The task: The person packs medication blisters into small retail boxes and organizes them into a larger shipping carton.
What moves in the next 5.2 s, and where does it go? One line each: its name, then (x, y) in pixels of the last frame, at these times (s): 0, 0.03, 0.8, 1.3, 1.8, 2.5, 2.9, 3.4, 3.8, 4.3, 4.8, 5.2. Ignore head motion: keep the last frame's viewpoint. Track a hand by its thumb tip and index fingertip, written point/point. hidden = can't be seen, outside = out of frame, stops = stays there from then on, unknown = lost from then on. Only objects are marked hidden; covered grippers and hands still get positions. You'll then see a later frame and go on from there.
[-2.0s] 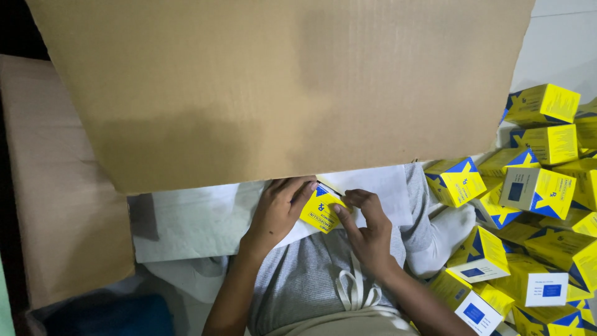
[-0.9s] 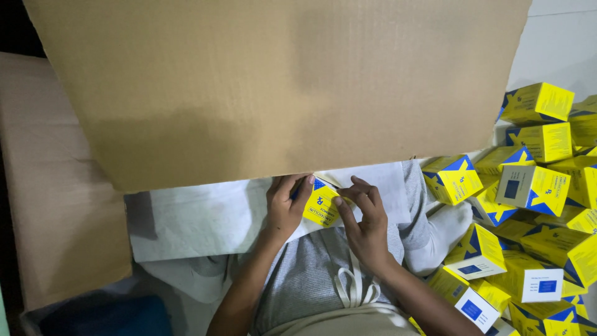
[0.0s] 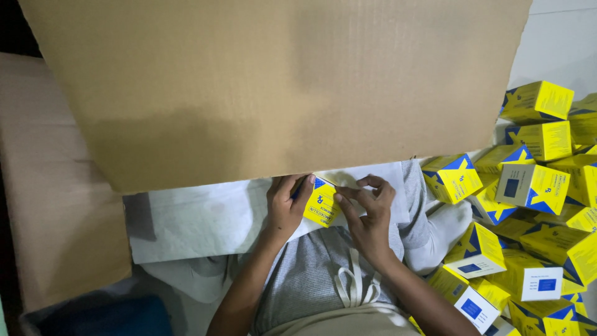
yellow and blue amoxicillin box: (319, 201) (320, 201) (321, 203) (314, 194) (315, 244) (329, 204) outside outside outside outside outside outside
left hand: (311, 179)/(308, 171) (311, 179)/(308, 171) (313, 183)/(309, 174) (299, 175)/(300, 171) (321, 179)/(314, 168) (292, 266)/(272, 156) (211, 54)/outside (165, 16)/outside (168, 41)/outside outside outside outside
right hand: (340, 198)/(342, 191) (340, 198)/(342, 191) (342, 194)/(338, 188) (334, 177)/(334, 174) (340, 280)/(317, 194) (368, 244)/(381, 127) (334, 31)/outside outside outside outside outside (191, 1)/(211, 6)

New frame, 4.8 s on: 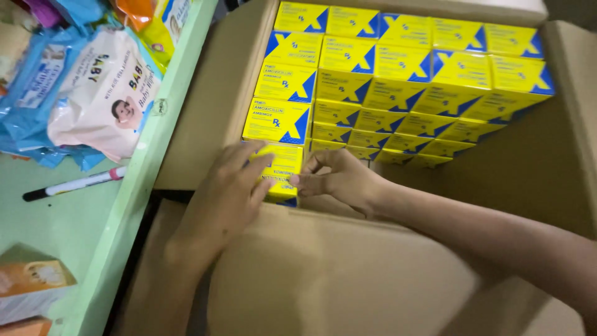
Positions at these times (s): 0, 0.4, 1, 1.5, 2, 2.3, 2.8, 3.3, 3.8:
yellow and blue amoxicillin box: (278, 171) (237, 147) (224, 120) (232, 135) stops
yellow and blue amoxicillin box: hidden hidden (486, 285) (486, 285) (486, 285) (486, 285) (480, 323) outside outside
yellow and blue amoxicillin box: (513, 292) (513, 292) (513, 292) (513, 292) (510, 307) (503, 297) outside outside outside
left hand: (269, 184)/(269, 158) (300, 163)/(285, 113) (282, 120)/(269, 86) (379, 208)/(367, 185) (382, 214)/(364, 193) (377, 202)/(359, 183) (373, 206)/(360, 181) (396, 319)/(397, 278) outside/(384, 334)
right hand: (294, 182)/(306, 182) (305, 196)/(312, 192) outside/(385, 319) outside (458, 295)/(489, 257) (457, 293)/(479, 258) (451, 332)/(483, 304) outside outside

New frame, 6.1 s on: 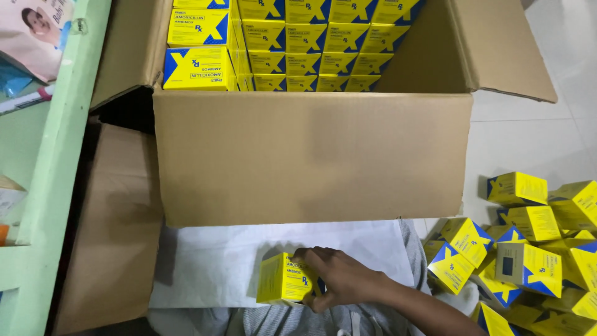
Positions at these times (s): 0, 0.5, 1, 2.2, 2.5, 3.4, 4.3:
right hand: (310, 302)/(299, 259) (315, 304)/(299, 258) (304, 293)/(296, 256) (311, 243)/(310, 236) (315, 236)/(313, 231) (313, 298)/(317, 286) (308, 289)/(299, 268)

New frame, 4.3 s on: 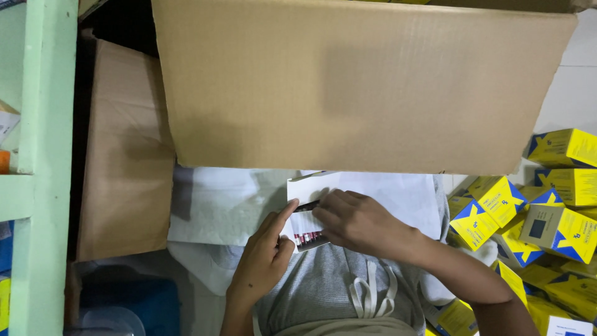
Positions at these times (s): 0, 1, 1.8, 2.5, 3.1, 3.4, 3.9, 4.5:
folded white paper leaflet: (303, 222) (348, 207) (330, 215) (323, 219) (320, 210) (325, 201) (322, 212) (318, 211)
left hand: (287, 242)/(294, 201) (297, 247)/(295, 200) (300, 248)/(295, 202) stops
right hand: (327, 235)/(319, 212) (353, 235)/(348, 194) (332, 246)/(328, 205) (336, 256)/(319, 202) (340, 241)/(315, 222) (348, 224)/(325, 208) (345, 243)/(323, 233) (337, 246)/(319, 230)

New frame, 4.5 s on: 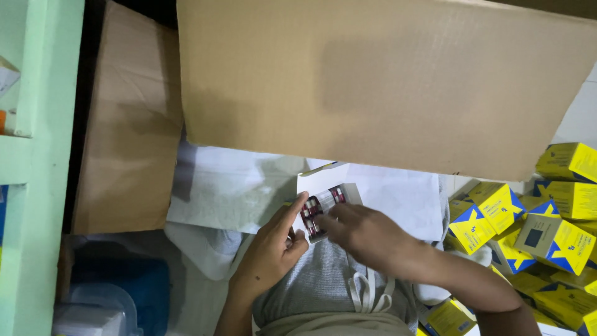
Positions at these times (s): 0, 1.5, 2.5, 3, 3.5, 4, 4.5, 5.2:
yellow and blue amoxicillin box: (323, 212) (318, 210) (308, 215) (303, 208) (303, 214) (301, 210) (300, 211) (304, 214)
folded white paper leaflet: (326, 203) (317, 206) (311, 213) (311, 213) hidden hidden hidden hidden
left hand: (305, 242)/(305, 192) (306, 239)/(306, 193) (287, 242)/(282, 197) (303, 224)/(269, 187) (298, 247)/(296, 219) (292, 241)/(293, 232) (290, 244)/(294, 234) (292, 251)/(296, 239)
right hand: (342, 239)/(324, 222) (310, 221)/(325, 193) (340, 226)/(341, 203) (325, 218)/(327, 199) (328, 232)/(319, 212) (326, 233)/(319, 219) (324, 236)/(320, 223) (327, 243)/(321, 230)

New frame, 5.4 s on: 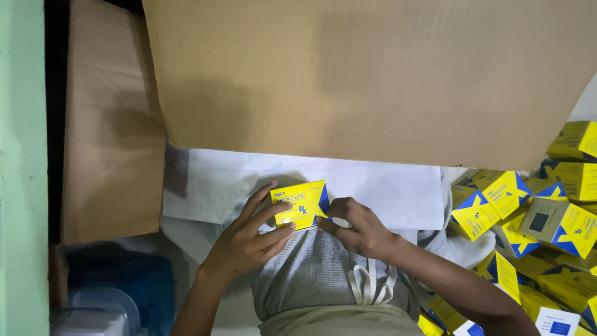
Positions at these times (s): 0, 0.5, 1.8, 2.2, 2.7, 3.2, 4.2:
yellow and blue amoxicillin box: (300, 205) (305, 224) outside outside outside outside (276, 3)
left hand: (290, 242)/(291, 229) (282, 249)/(279, 237) outside outside outside outside (296, 24)/(290, 27)
right hand: (321, 230)/(318, 218) (336, 248)/(325, 185) outside outside (326, 3)/outside (310, 12)/outside (298, 30)/(305, 17)

